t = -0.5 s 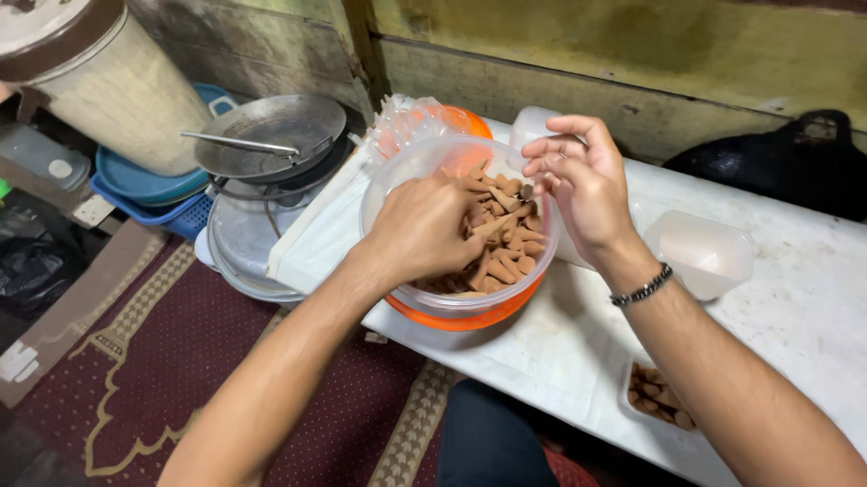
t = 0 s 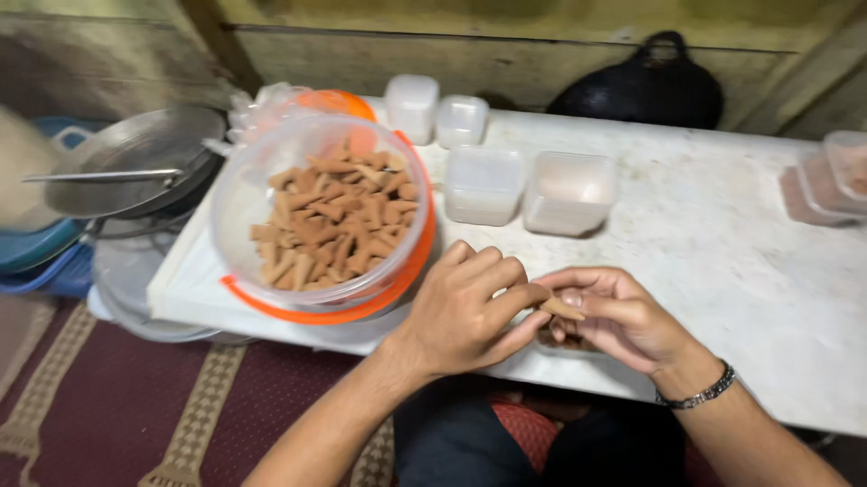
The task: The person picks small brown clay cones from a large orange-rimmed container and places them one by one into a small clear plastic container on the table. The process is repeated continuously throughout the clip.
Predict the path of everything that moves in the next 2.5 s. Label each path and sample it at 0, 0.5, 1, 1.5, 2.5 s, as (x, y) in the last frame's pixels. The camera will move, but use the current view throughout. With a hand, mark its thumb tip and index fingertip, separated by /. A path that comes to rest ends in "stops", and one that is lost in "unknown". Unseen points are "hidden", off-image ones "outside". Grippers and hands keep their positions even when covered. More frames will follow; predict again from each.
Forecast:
small brown clay cone: (561, 310) (620, 321) (599, 330) (577, 328) hidden
left hand: (544, 309)/(544, 295) (624, 318)/(625, 310) (560, 302)/(553, 252) (560, 316)/(558, 258) (573, 336)/(569, 264)
right hand: (568, 304)/(537, 290) (636, 328)/(628, 321) (594, 343)/(593, 333) (572, 343)/(577, 339) (606, 339)/(575, 320)

